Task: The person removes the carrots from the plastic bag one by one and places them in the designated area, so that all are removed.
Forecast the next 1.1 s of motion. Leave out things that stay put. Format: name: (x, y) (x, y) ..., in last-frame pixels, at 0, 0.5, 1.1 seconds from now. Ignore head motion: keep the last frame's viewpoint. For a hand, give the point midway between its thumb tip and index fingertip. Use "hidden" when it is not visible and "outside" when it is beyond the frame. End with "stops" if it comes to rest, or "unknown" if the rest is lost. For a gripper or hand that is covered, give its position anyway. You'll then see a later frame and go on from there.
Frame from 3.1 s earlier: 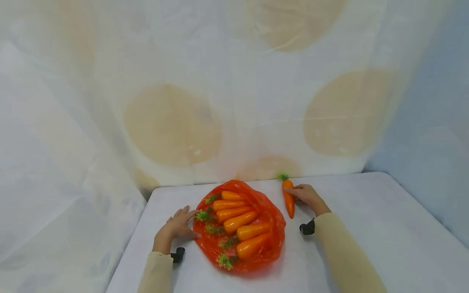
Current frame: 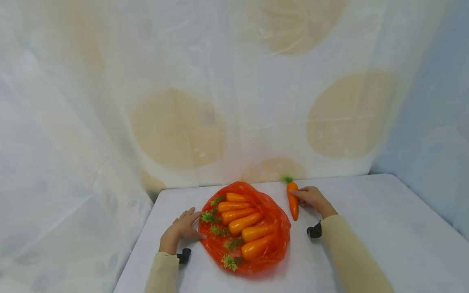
right hand: (296, 194) (298, 192) (285, 178)

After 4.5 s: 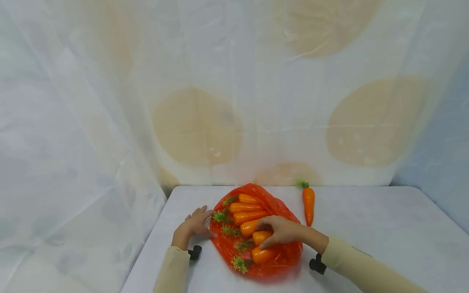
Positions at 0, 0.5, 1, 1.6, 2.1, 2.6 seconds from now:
orange toy carrot with green top: (266, 237) (266, 237) (268, 238) (267, 237) (264, 235) (257, 210)
right hand: (258, 238) (259, 239) (261, 240) (262, 242) (255, 236) (250, 212)

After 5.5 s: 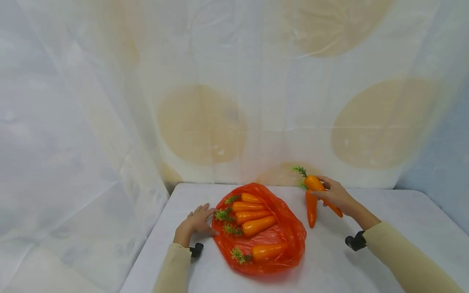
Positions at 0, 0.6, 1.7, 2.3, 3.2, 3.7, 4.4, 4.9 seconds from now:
orange toy carrot with green top: (322, 193) (325, 193) (334, 193) (334, 199) (333, 204) stops
right hand: (311, 184) (317, 183) (331, 186) (332, 191) (332, 199) stops

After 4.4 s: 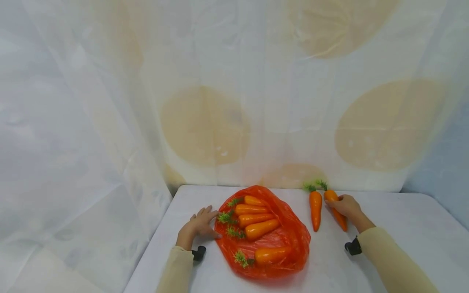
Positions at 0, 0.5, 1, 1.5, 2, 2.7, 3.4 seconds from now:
right hand: (335, 202) (336, 204) (337, 205) (338, 205) (336, 203) (338, 202) (338, 190)

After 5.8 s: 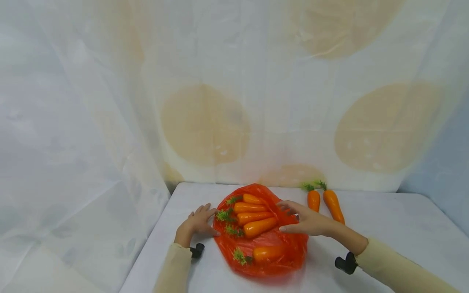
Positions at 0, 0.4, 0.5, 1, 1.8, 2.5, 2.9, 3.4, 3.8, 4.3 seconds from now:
orange toy carrot with green top: (270, 253) (270, 253) (270, 253) (270, 253) (270, 253) (270, 255) (271, 256) (271, 253) (274, 240) (287, 229)
right hand: (280, 217) (274, 222) (273, 223) (269, 236) (269, 244) (269, 253) (270, 255) (271, 255) (269, 245) (281, 233)

